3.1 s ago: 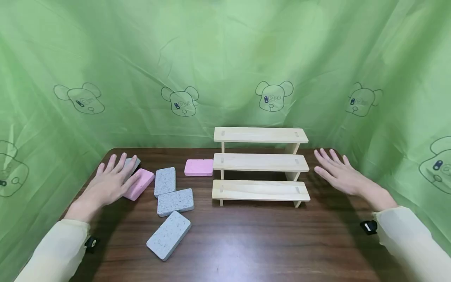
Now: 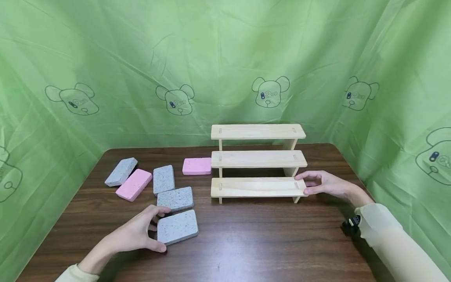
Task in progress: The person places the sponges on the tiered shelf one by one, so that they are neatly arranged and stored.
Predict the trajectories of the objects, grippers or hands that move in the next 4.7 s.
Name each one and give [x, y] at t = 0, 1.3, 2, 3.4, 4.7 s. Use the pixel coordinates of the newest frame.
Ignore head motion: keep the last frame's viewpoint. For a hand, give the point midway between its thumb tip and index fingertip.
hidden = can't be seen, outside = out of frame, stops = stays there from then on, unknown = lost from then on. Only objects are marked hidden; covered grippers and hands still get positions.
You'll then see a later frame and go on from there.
gray speckled sponge: [178, 227] [178, 224] [183, 214] [223, 166] [276, 123]
left hand: [165, 231] [163, 229] [169, 217] [211, 169] [264, 122]

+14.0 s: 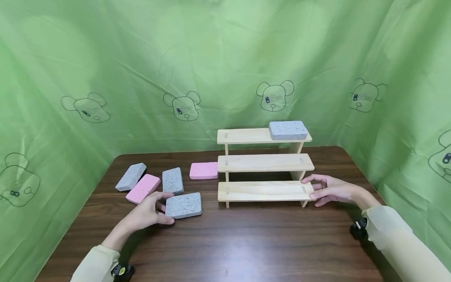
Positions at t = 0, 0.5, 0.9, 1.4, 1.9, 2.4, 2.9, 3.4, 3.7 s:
gray speckled sponge: [183, 205] [185, 204] [186, 202] [187, 197] [190, 191] [201, 183] [206, 164] [226, 139] [242, 127]
left hand: [171, 209] [172, 208] [172, 207] [174, 202] [176, 195] [188, 186] [192, 167] [212, 141] [228, 130]

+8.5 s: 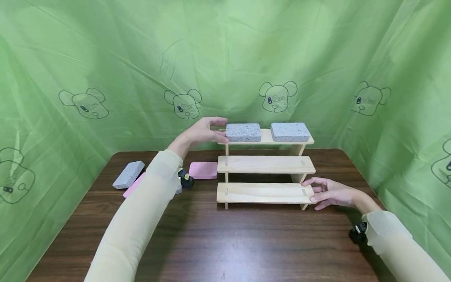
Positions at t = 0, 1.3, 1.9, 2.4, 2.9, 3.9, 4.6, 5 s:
pink sponge: [203, 170] [203, 170] [203, 170] [206, 169] [206, 169] [204, 167] [199, 162] [202, 157]
left hand: [227, 131] [198, 158] [197, 166] [199, 172] [199, 173] [199, 170] [190, 160] [193, 154]

